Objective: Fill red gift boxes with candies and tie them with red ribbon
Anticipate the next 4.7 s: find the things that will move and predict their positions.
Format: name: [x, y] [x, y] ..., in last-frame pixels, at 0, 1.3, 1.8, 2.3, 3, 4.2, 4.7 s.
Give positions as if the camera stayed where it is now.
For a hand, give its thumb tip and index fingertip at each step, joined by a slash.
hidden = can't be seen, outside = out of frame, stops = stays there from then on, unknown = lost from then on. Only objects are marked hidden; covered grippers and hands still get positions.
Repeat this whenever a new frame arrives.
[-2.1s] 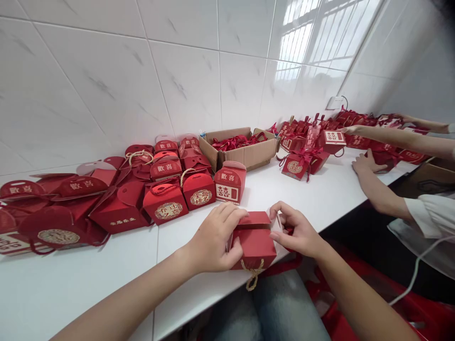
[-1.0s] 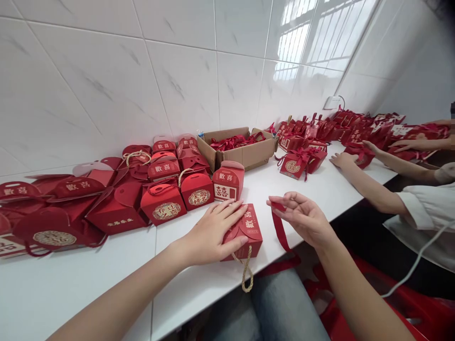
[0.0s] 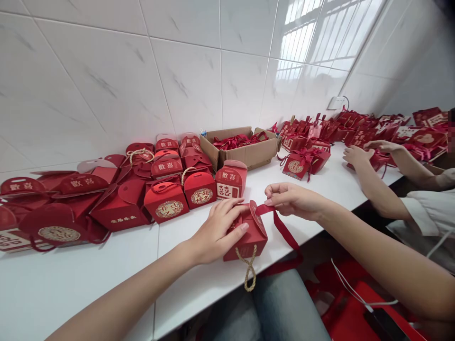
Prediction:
red satin ribbon: [283, 229] [288, 231] [285, 231] [284, 232] [281, 232] [283, 224] [295, 238]
left hand: [247, 225]/[252, 211] [249, 206]/[254, 214] [254, 211]/[254, 221] [253, 210]/[258, 217] [253, 212]/[249, 220] [226, 188]/[226, 194] [246, 206]/[245, 215]
right hand: [266, 205]/[272, 199] [255, 208]/[258, 205] [255, 211]/[257, 206] [256, 215]/[257, 207] [254, 214]/[255, 207] [247, 186]/[239, 197] [257, 208]/[268, 218]

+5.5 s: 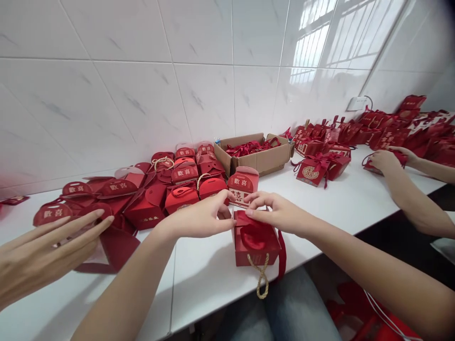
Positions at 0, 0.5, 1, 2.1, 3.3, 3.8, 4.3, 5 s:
red satin ribbon: [279, 237] [267, 233] [265, 232] [260, 234] [242, 224] [248, 226] [248, 226] [252, 222]
left hand: [243, 220]/[238, 210] [238, 225]/[234, 212] [239, 227]/[237, 213] [242, 225]/[233, 230] [127, 160]/[130, 166] [194, 220]/[175, 228] [201, 231]/[197, 225] [236, 220]/[231, 223]
right hand: [244, 212]/[249, 222] [238, 217]/[241, 224] [234, 220]/[236, 224] [237, 224]/[242, 228] [307, 223]/[296, 218] [309, 198]/[316, 212] [312, 205]/[322, 191] [286, 217]/[277, 219]

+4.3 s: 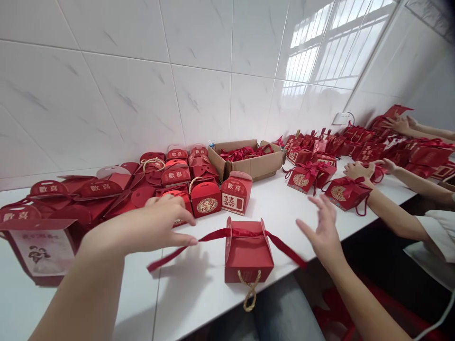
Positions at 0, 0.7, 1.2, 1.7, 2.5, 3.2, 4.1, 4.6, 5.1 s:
red satin ribbon: [242, 233] [246, 229] [247, 228] [251, 231] [250, 233] [252, 235] [264, 242] [268, 248] [274, 171]
left hand: [193, 238]/[187, 232] [230, 227]/[224, 230] [235, 224]/[226, 232] [233, 227]/[217, 239] [193, 193]/[192, 189] [202, 167]/[197, 176] [245, 149]/[238, 148] [261, 147]/[252, 148] [282, 150]/[258, 143]
right hand: [303, 213]/[313, 199] [279, 224]/[270, 226] [271, 229]/[268, 232] [273, 227]/[279, 235] [341, 231]/[335, 235] [320, 183]/[311, 185] [316, 148]/[299, 159] [307, 142]/[286, 152] [275, 155]/[261, 156]

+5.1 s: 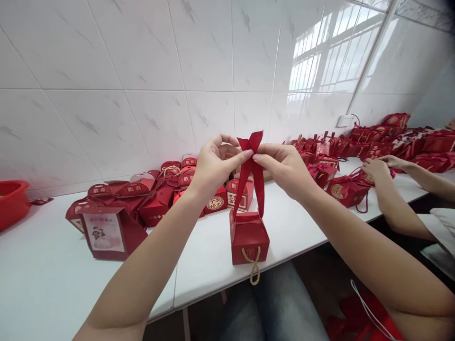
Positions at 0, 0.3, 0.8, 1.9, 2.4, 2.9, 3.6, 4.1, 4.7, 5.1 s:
red satin ribbon: [251, 166] [252, 166] [252, 166] [254, 174] [248, 215] [249, 224] [249, 221] [251, 222] [253, 225] [258, 223]
left hand: [255, 152]/[242, 149] [260, 154]/[244, 148] [251, 162]/[251, 173] [229, 169]/[227, 164] [190, 220]/[184, 216] [180, 239]/[180, 233] [245, 223]/[232, 229] [246, 224]/[233, 233] [242, 223]/[231, 235] [242, 224]/[229, 233]
right hand: [250, 155]/[242, 156] [251, 144]/[250, 158] [256, 152]/[248, 165] [267, 168]/[257, 172] [301, 206]/[300, 214] [310, 223]/[309, 232] [258, 221]/[272, 231] [257, 222]/[268, 235] [264, 222]/[280, 234] [283, 223]/[281, 229]

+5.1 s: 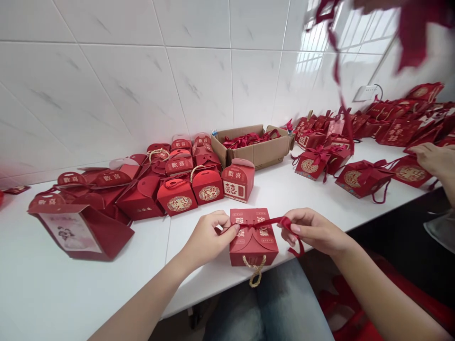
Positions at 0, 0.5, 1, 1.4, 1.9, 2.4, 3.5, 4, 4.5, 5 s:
small red gift box with gold rope handle: [252, 238] [252, 242] [251, 244] [254, 247] [254, 247] [255, 250] [252, 245] [252, 244] stops
red satin ribbon: [259, 224] [261, 212] [256, 216] [242, 219] [251, 213] [248, 220] [248, 215] [256, 217] [254, 221] [250, 219]
left hand: [238, 224]/[222, 236] [263, 209]/[259, 212] [239, 208]/[238, 204] [236, 220]/[217, 237] [242, 188]/[244, 199] [246, 223]/[238, 217] [241, 211]/[242, 203] [248, 220]/[249, 217] [243, 219]/[248, 221] [244, 219]/[247, 221]
right hand: [292, 228]/[289, 233] [268, 216]/[258, 209] [256, 222]/[253, 224] [248, 217]/[242, 219] [247, 220]/[247, 233] [249, 218]/[262, 209] [249, 217]/[255, 212] [254, 208]/[253, 209] [265, 218]/[255, 195] [262, 219]/[250, 207]

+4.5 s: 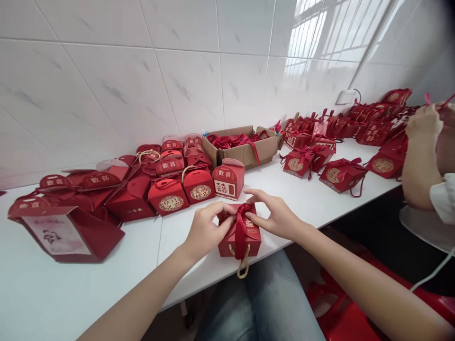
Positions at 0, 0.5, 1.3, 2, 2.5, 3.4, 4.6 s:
left hand: [231, 215]/[235, 217] [231, 216]/[235, 217] [226, 215]/[233, 220] [232, 211]/[234, 213] [227, 211]/[231, 212] [228, 218]/[230, 209] [226, 219]/[229, 217]
right hand: [251, 214]/[242, 193] [248, 214]/[238, 204] [256, 210]/[241, 206] [242, 208]/[238, 204] [237, 220]/[236, 218] [244, 205]/[250, 204] [246, 203]/[244, 196]

